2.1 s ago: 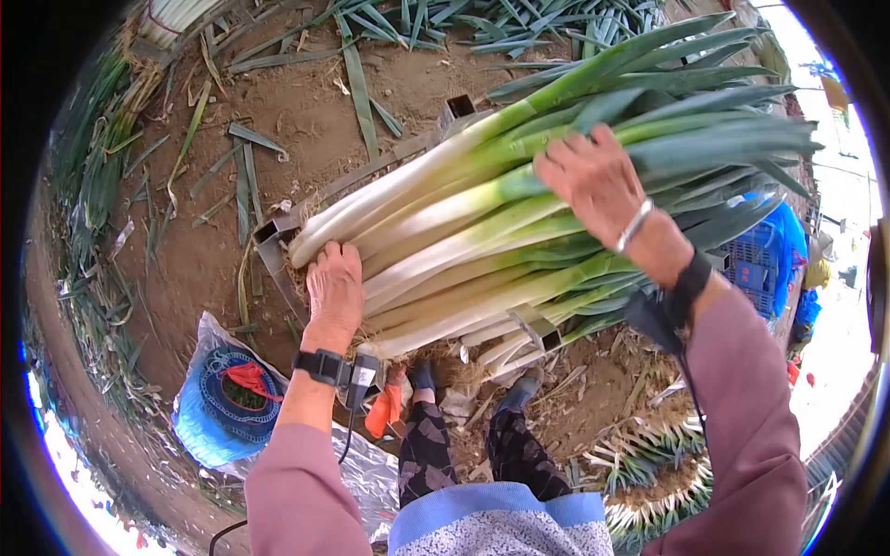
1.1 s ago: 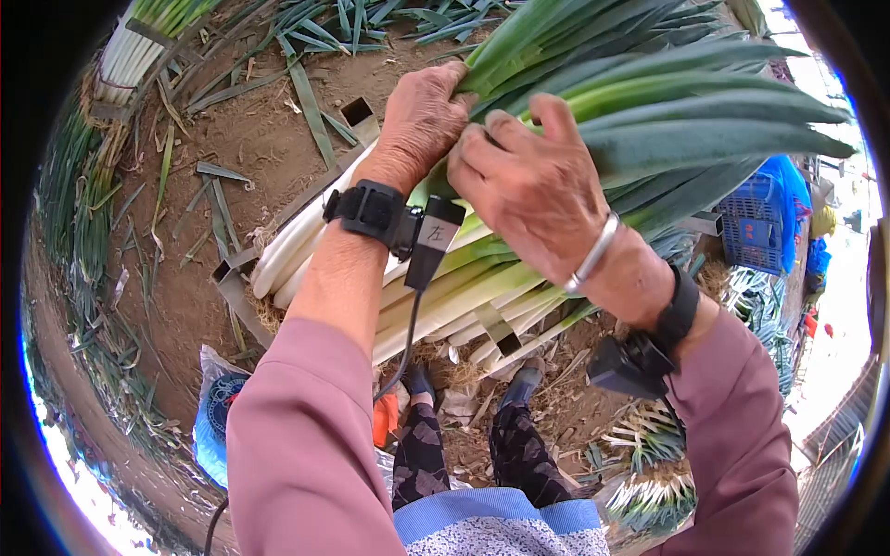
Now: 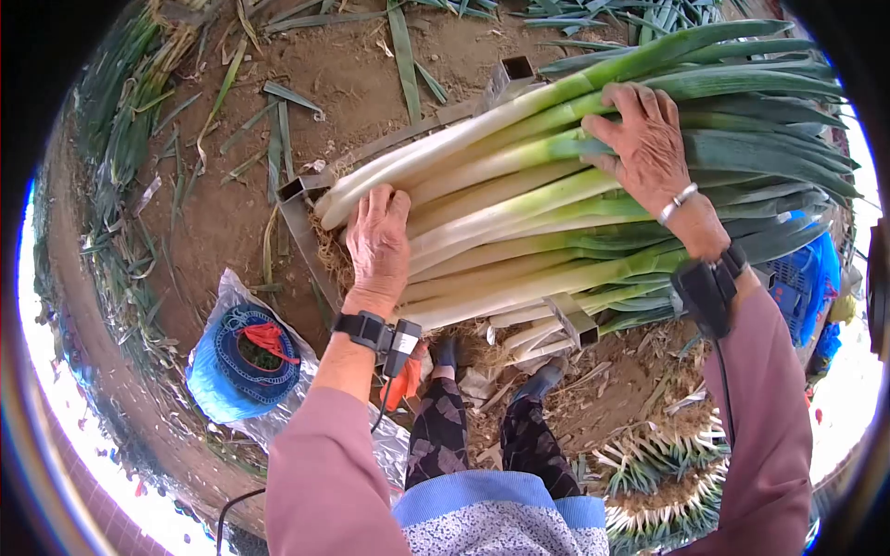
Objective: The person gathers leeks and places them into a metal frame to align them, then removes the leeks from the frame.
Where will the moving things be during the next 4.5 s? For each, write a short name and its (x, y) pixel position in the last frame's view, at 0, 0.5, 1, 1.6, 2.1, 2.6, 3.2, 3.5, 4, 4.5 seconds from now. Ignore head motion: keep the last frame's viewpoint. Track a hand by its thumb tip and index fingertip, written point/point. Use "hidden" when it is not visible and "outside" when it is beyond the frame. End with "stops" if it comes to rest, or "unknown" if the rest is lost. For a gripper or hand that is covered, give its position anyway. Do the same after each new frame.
thick leek with long blue-green leaf: (563, 146) (550, 162) stops
slender leek with white stalk: (602, 333) (602, 333) (602, 333) (602, 333) (602, 333) (602, 333) (603, 353) (645, 425) (613, 476) (727, 359)
left hand: (397, 217)/(403, 195) (401, 221)/(403, 208) (373, 190)/(375, 168) (369, 179)/(372, 153) (433, 232)/(427, 186) (534, 384)/(542, 368) (529, 403)/(539, 386) (564, 437)/(570, 423) (504, 431)/(497, 436) (478, 332)/(481, 305)
right hand: (591, 153)/(595, 123) (512, 224)/(497, 163) (504, 227)/(488, 161) (536, 261)/(532, 201) (589, 402)/(590, 392) (583, 371)/(583, 361) (596, 358)/(593, 349) (598, 441)/(602, 428) (604, 479)/(621, 463) (736, 355)/(751, 327)

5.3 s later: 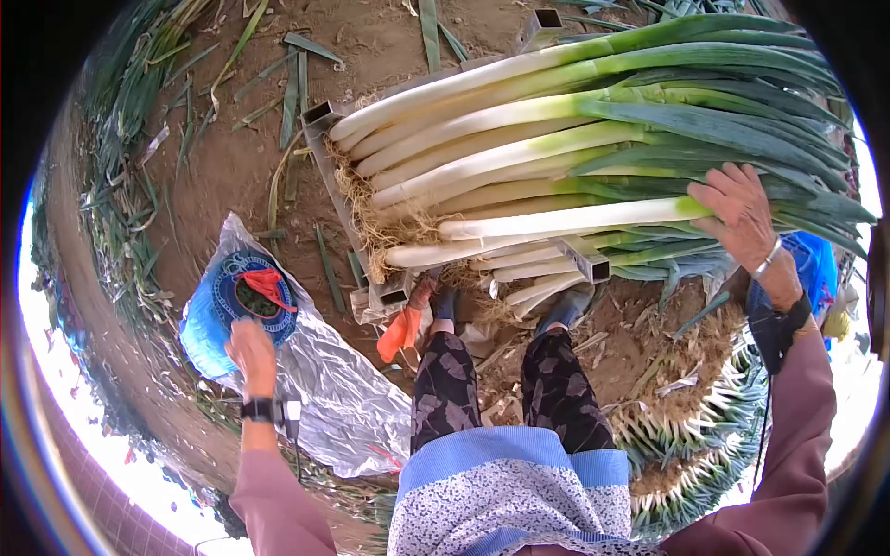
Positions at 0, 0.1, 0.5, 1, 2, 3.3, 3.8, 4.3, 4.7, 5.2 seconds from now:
slender leek with white stalk: (681, 208) (652, 200) (595, 202) stops
long leek with pale green neck: hidden hidden hidden hidden hidden (646, 210) (598, 172) (614, 175) (614, 175) (621, 184)
left hand: (258, 319)/(254, 320) (270, 339)/(259, 328) (450, 255)/(453, 226) (446, 258)/(445, 227) (440, 258)/(437, 223) (447, 265)/(440, 238) (459, 263)/(433, 221) (457, 259)/(436, 208) stops
right hand: (699, 223)/(696, 191) (674, 214)/(668, 183) (630, 217)/(614, 183) (787, 182)/(791, 177) (626, 302)/(626, 284) (706, 223)/(684, 195) (614, 178)/(597, 159) (692, 241)/(689, 219) (803, 221)/(799, 195) (654, 188)/(643, 165)

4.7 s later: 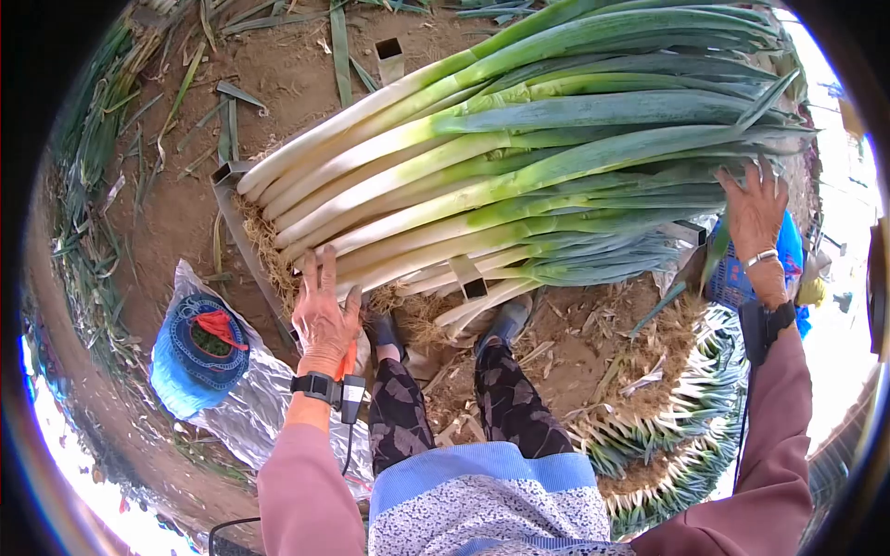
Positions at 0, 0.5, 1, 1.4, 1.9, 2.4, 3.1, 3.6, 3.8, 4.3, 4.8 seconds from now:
left hand: (352, 290)/(328, 246) (352, 292)/(326, 247) (354, 290)/(331, 247) (356, 290)/(331, 246) (353, 292)/(331, 247) (344, 240)/(329, 202) (368, 210)/(344, 167) (411, 184)/(400, 133) (404, 182)/(397, 136) (474, 365)/(482, 343) (454, 293)/(454, 259)
right hand: (735, 193)/(727, 165) (532, 192)/(515, 170) (525, 190)/(514, 172) (477, 216)/(456, 187) (420, 178)/(405, 170) (425, 179)/(410, 172) (481, 135)/(475, 78) (478, 141)/(472, 92) (539, 251)/(540, 216) (531, 324)/(531, 309) (537, 254)/(529, 229)

